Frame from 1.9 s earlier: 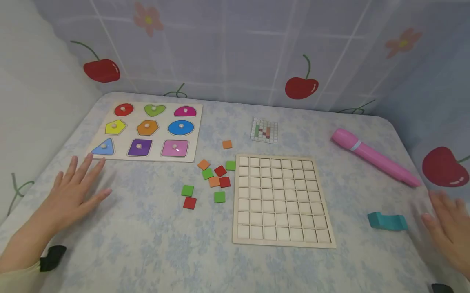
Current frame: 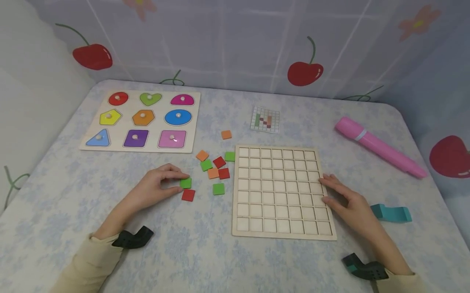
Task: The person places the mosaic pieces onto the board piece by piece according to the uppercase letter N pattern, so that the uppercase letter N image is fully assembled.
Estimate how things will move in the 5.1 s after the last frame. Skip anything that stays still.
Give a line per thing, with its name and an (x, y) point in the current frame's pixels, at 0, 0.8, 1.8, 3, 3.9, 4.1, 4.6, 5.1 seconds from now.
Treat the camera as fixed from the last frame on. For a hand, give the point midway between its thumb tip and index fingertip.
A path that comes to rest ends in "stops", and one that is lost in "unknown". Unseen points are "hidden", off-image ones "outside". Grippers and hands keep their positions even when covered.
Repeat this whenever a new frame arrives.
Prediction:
green square mosaic tile: (186, 183) (188, 177) (257, 210) stops
red square mosaic tile: (188, 195) (188, 195) (188, 195) (188, 195) (192, 196) (195, 194) (248, 181) (268, 185)
left hand: (187, 184) (191, 181) (258, 211) (195, 196) (195, 198) (198, 196) (249, 184) (273, 186)

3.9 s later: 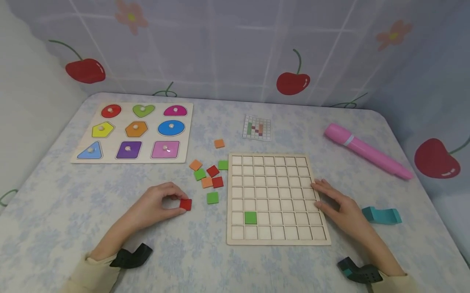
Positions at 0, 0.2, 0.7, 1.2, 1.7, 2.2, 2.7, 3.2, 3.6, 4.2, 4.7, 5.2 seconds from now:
red square mosaic tile: (186, 204) (189, 203) (241, 188) (262, 190) stops
red square mosaic tile: (217, 182) (217, 182) (217, 182) (217, 182) (217, 182) (217, 182) (217, 182) (218, 183) (218, 182) (276, 200) (274, 202) (275, 204)
left hand: (189, 206) (193, 204) (243, 190) (266, 192) (266, 194) (251, 186) (220, 182) (222, 183) (222, 182) (278, 201) (279, 203) (280, 207)

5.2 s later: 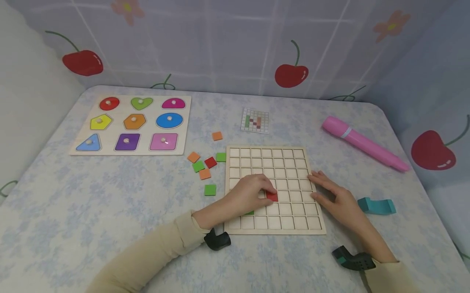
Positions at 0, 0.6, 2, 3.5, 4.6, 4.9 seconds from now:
orange square mosaic tile: (194, 157) hidden (198, 161) (281, 172) stops
left hand: (277, 199) (221, 171) (200, 160) (286, 173) (249, 166) (207, 170)

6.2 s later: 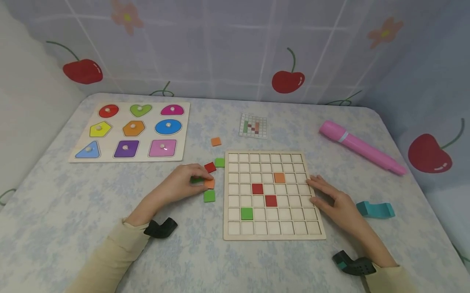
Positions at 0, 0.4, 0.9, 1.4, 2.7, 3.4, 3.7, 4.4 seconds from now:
orange square mosaic tile: (209, 184) (212, 177) (275, 180) (282, 188) stops
orange square mosaic tile: (216, 142) (216, 142) (216, 142) (216, 142) hidden (216, 142) (218, 142) (273, 182)
left hand: (213, 184) (216, 179) (277, 183) (286, 190) (223, 139) (220, 141) (222, 142) (277, 183)

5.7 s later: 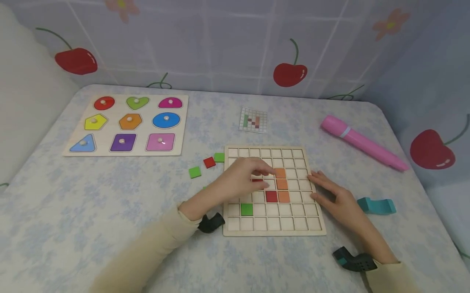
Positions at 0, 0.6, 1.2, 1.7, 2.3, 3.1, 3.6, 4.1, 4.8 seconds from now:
green square mosaic tile: (195, 172) (195, 172) (196, 172) (200, 171) (233, 178) (247, 197) stops
red square mosaic tile: (209, 162) (209, 162) (209, 162) (209, 162) (209, 162) (209, 162) (209, 162) (209, 162) (249, 177)
left hand: (272, 180) (200, 171) (200, 172) (205, 171) (238, 180) (250, 194) (211, 156) (214, 162) (253, 179)

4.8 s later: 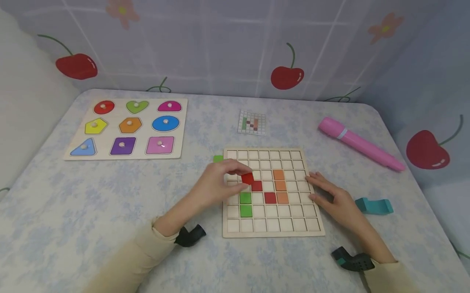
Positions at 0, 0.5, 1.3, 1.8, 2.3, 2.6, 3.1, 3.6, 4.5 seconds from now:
red square mosaic tile: (248, 178) (284, 208) stops
green square mosaic tile: (218, 159) (218, 159) (218, 159) (218, 159) (218, 159) (218, 159) (217, 157) (241, 176) (245, 186)
left hand: (251, 180) (290, 209) (290, 212) (277, 192) (221, 158) (222, 158) (219, 157) (243, 177) (248, 186)

